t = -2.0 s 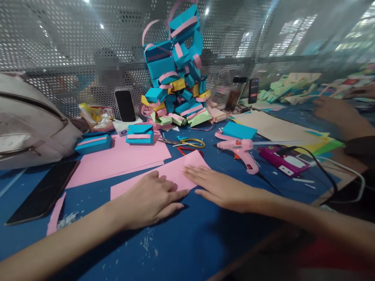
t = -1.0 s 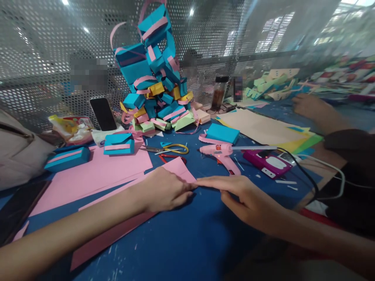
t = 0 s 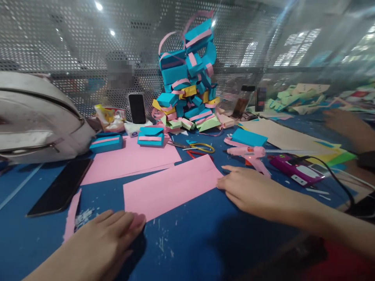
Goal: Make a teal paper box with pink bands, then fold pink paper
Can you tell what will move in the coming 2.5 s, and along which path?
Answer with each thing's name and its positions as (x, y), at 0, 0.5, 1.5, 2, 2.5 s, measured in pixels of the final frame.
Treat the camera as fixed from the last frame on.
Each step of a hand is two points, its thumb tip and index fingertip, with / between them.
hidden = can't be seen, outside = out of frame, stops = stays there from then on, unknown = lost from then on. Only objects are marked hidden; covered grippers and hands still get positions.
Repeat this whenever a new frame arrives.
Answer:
pink creased paper sheet: (175, 186) (167, 191) (180, 187) (172, 174) (172, 180)
left hand: (127, 245)/(154, 224) (124, 241)/(134, 236) (161, 191)/(170, 179) (165, 171)/(158, 148) (179, 154)/(178, 146)

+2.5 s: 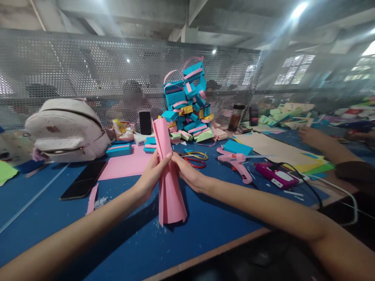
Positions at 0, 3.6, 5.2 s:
pink creased paper sheet: (168, 172) (176, 206) (173, 203)
left hand: (172, 152)/(174, 149) (163, 145)/(169, 145) (137, 229)/(142, 199)
right hand: (168, 154)/(161, 154) (173, 170)/(175, 165) (205, 193)/(214, 202)

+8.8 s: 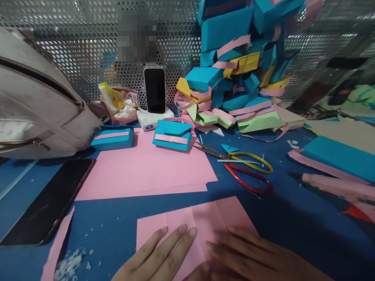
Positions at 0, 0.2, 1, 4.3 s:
right hand: outside/(208, 272) outside/(209, 273) outside/(209, 271) outside/(210, 253)

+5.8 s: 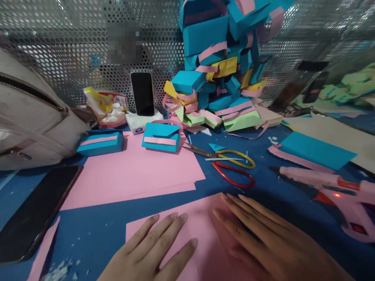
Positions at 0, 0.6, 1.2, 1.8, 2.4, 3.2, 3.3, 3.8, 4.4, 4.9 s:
pink creased paper sheet: (193, 250) (193, 251) (199, 263) (195, 274) (195, 275) outside outside outside outside outside
left hand: outside/(196, 243) outside/(199, 246) (182, 277)/(204, 253) (186, 270)/(230, 271) (197, 277)/(234, 264) outside/(234, 254) outside/(230, 252) outside/(231, 252) outside/(236, 255) unknown
right hand: (238, 239)/(218, 216) (237, 239)/(218, 214) (241, 239)/(219, 216) (235, 232)/(216, 215) (242, 236)/(221, 215) outside outside outside outside outside

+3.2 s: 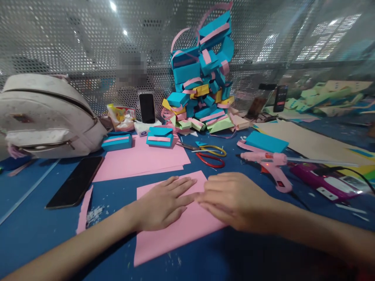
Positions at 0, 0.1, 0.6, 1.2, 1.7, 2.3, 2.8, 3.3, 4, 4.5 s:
right hand: (203, 201)/(197, 202) (198, 222)/(186, 217) (199, 232)/(188, 230) (210, 258)/(196, 249) (208, 252)/(194, 244) (190, 265)/(171, 240) outside/(147, 255) outside/(138, 263) (222, 256)/(207, 238) (249, 249)/(228, 235)

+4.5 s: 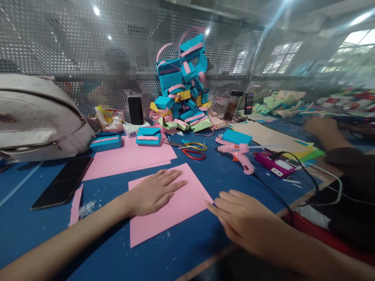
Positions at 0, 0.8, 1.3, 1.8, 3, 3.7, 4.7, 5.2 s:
pink creased paper sheet: (168, 199) (168, 200) (162, 210) (177, 172) (180, 190) (177, 189) (170, 176) (164, 171)
right hand: (221, 214)/(207, 209) (214, 194)/(201, 189) (195, 168)/(189, 160) (187, 144)/(184, 137) (180, 167)/(177, 158) (180, 173)/(176, 164) (180, 169)/(177, 161) (186, 149)/(184, 153)

